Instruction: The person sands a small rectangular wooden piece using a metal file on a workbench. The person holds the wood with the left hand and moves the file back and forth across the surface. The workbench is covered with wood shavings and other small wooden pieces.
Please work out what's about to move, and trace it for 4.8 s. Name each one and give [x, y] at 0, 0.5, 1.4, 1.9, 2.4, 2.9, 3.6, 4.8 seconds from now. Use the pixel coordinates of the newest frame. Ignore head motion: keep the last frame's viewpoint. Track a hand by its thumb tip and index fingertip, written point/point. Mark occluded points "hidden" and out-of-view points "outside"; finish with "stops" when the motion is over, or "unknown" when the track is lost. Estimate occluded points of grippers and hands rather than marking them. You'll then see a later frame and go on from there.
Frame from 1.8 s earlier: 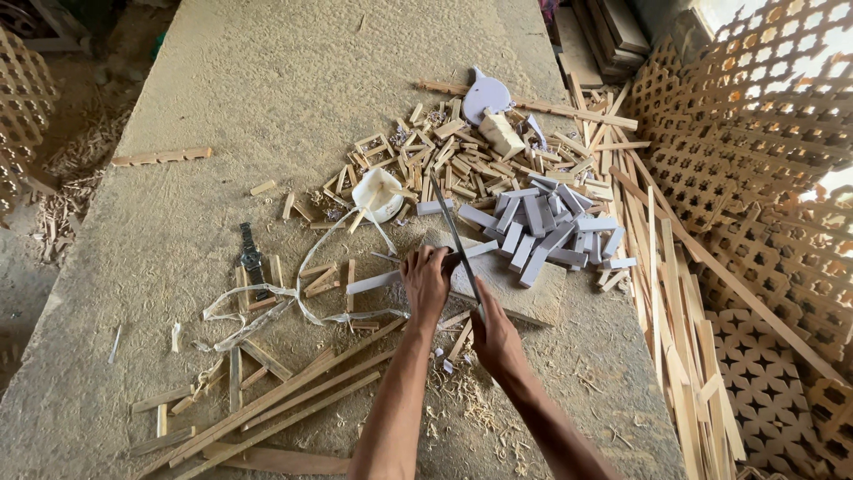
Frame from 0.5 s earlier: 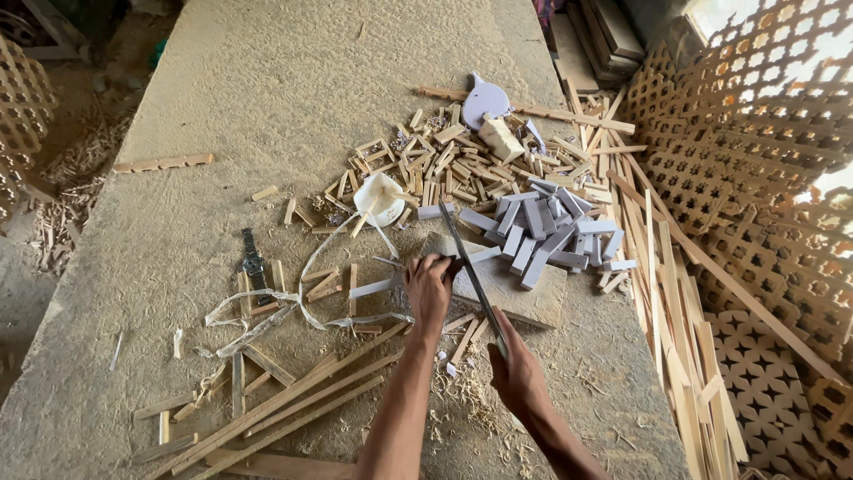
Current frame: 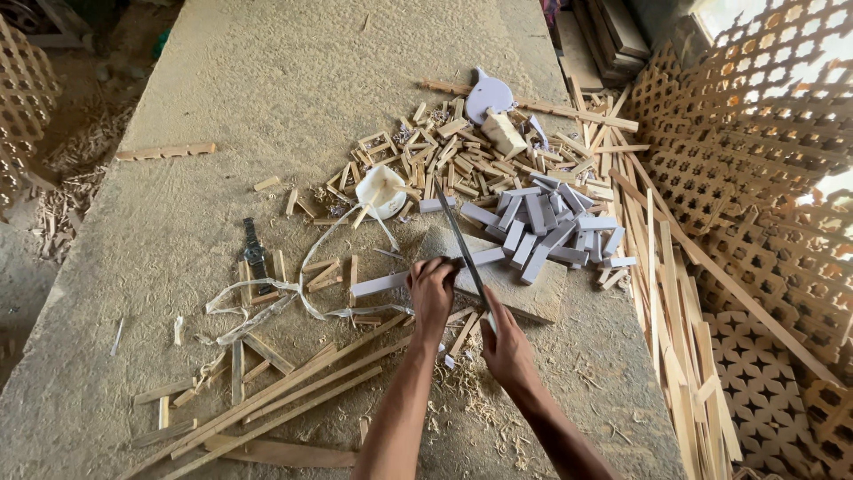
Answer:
hand saw with pale handle: [468, 261] [466, 255] [465, 256] [472, 270] [474, 272] [489, 274] [479, 257] [454, 245]
long lavender strip: [409, 276] [411, 272] [407, 268] [403, 269] [405, 269] [409, 269] [446, 263] [441, 263]
left hand: [458, 271]/[454, 263] [449, 264]/[452, 262] [447, 265]/[450, 262] [452, 265]/[443, 249] [447, 284]/[448, 266] [441, 278]/[445, 254] [461, 263]/[457, 259] [453, 266]/[450, 270]
right hand: [485, 322]/[488, 288] [483, 315]/[484, 281] [478, 314]/[482, 280] [492, 329]/[498, 299] [493, 335]/[504, 304] [519, 338]/[522, 320] [497, 328]/[505, 312] [471, 309]/[473, 274]

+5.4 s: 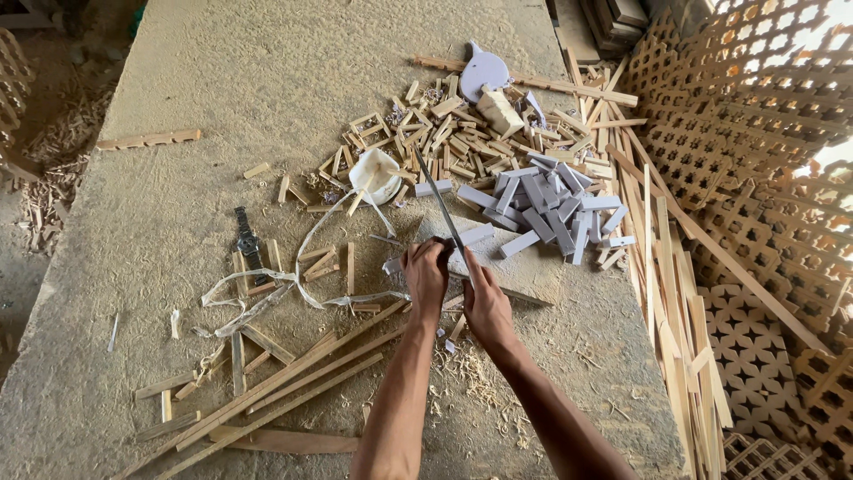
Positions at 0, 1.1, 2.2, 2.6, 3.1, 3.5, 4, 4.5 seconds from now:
hand saw with pale handle: [446, 219] [454, 230] [460, 239] [456, 234] [458, 236] [455, 230] [448, 219] [453, 235]
right hand: [464, 283]/[465, 249] [471, 299]/[472, 262] [479, 306]/[479, 270] [473, 297]/[476, 262] [479, 299]/[480, 263] [473, 293]/[476, 258] [466, 288]/[467, 250] [475, 304]/[474, 271]

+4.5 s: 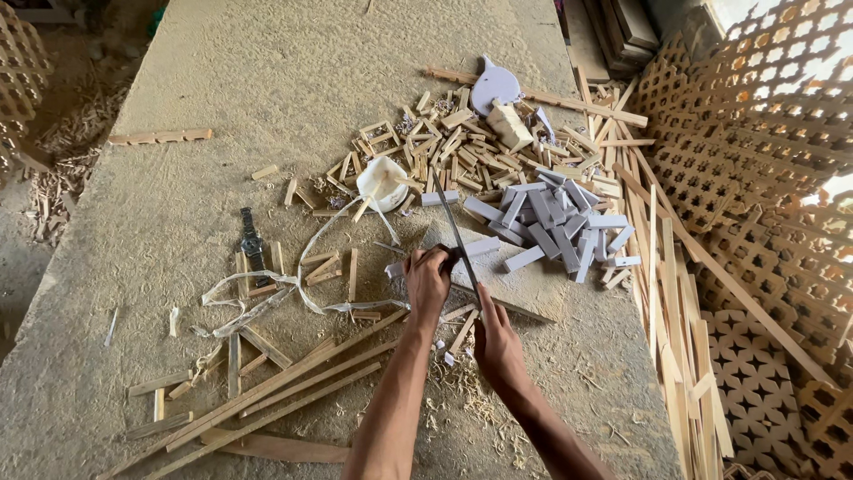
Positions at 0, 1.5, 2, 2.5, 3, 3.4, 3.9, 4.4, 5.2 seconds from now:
hand saw with pale handle: [460, 247] [456, 237] [475, 273] [473, 264] [460, 254] [457, 250] [455, 244] [451, 234] [445, 219]
right hand: [478, 318]/[479, 284] [470, 312]/[474, 276] [501, 346]/[507, 312] [493, 332]/[500, 299] [482, 323]/[488, 295] [475, 324]/[480, 293] [471, 312]/[472, 280] [463, 302]/[469, 268] [466, 286]/[467, 250]

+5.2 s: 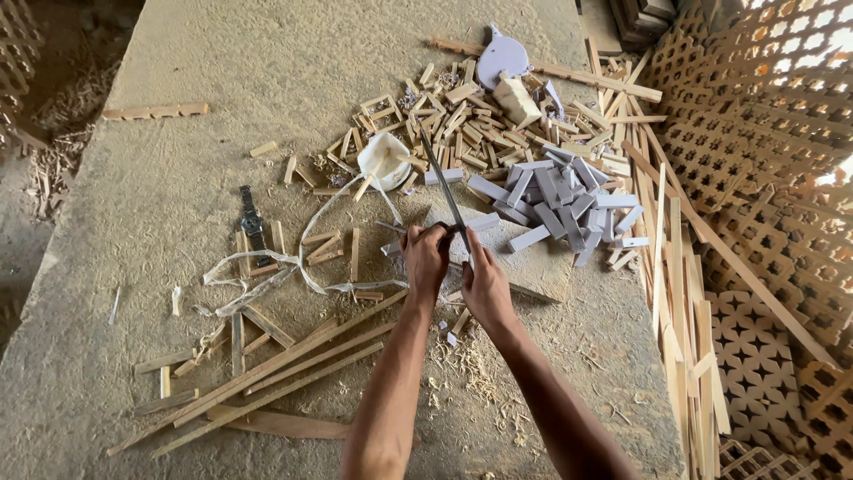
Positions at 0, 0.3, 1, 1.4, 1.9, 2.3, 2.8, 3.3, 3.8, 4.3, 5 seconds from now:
hand saw with pale handle: [448, 197] [456, 217] [475, 256] [475, 249] [467, 241] [460, 231] [452, 216] [455, 222] [457, 227] [449, 205] [465, 240]
right hand: [470, 266]/[470, 229] [476, 294]/[477, 256] [498, 327]/[504, 293] [496, 322]/[504, 289] [486, 316]/[491, 284] [481, 310]/[483, 275] [473, 287]/[474, 251] [479, 295]/[477, 258] [479, 300]/[478, 263] [470, 270]/[470, 235] [487, 323]/[490, 284]

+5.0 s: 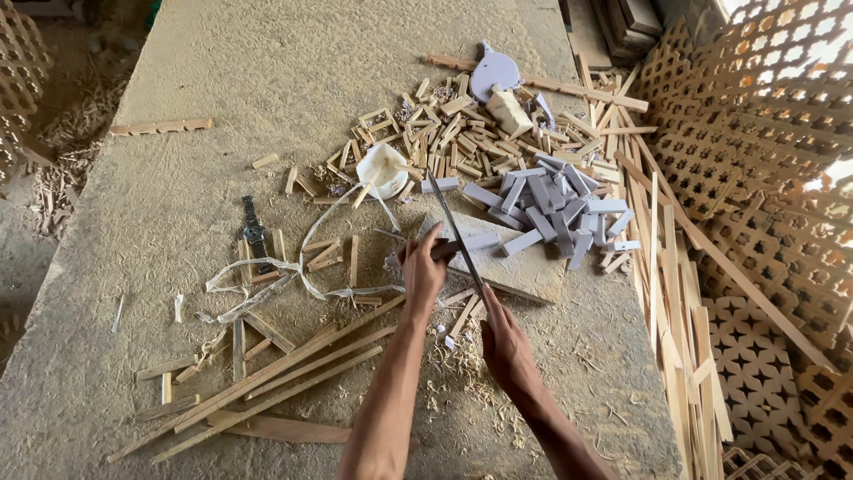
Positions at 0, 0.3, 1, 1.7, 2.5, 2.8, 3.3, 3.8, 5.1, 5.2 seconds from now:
hand saw with pale handle: [460, 243] [469, 252] [466, 249] [456, 224] [459, 227] [460, 230] [455, 215] [463, 237] [468, 246] [466, 243]
left hand: [453, 252]/[444, 230] [452, 249]/[441, 223] [453, 242]/[447, 239] [452, 245]/[449, 240] [452, 244]/[447, 244] [452, 243]/[448, 242] [448, 241]/[449, 239] [444, 245]/[449, 242] [458, 252]/[451, 246] [456, 251]/[451, 253]
right hand: [482, 322]/[485, 285] [489, 319]/[503, 280] [485, 312]/[495, 279] [477, 301]/[481, 268] [479, 302]/[476, 265] [479, 305]/[477, 266] [471, 284]/[474, 247] [481, 311]/[482, 269] [489, 314]/[495, 281] [484, 313]/[490, 279]

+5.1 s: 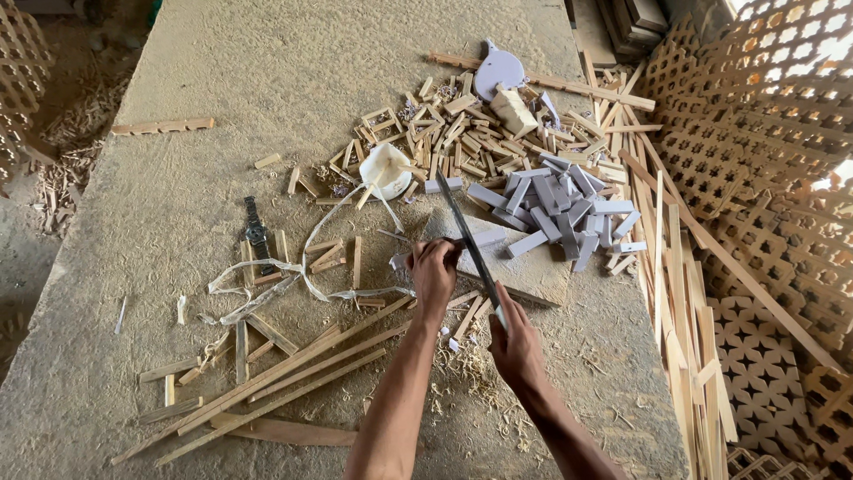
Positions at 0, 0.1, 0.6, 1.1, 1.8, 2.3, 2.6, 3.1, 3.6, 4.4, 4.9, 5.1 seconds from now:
hand saw with pale handle: [472, 248] [470, 245] [464, 229] [465, 237] [472, 250] [459, 219] [459, 228] [482, 265] [473, 249] [473, 251] [461, 214] [465, 226]
left hand: [462, 253]/[455, 247] [460, 252]/[455, 254] [459, 251]/[457, 255] [457, 253]/[455, 254] [455, 255]/[454, 254] [455, 254]/[454, 254] [452, 256]/[453, 252] [464, 250]/[457, 245] [454, 232]/[448, 227] [454, 233]/[452, 235] stops
right hand: [494, 317]/[500, 283] [488, 316]/[494, 281] [480, 302]/[486, 265] [481, 304]/[484, 271] [493, 324]/[499, 290] [477, 287]/[482, 249] [471, 300]/[477, 263] [508, 341]/[512, 301] [491, 312]/[497, 280] [491, 327]/[496, 291] [472, 281]/[477, 246] [480, 300]/[484, 263]

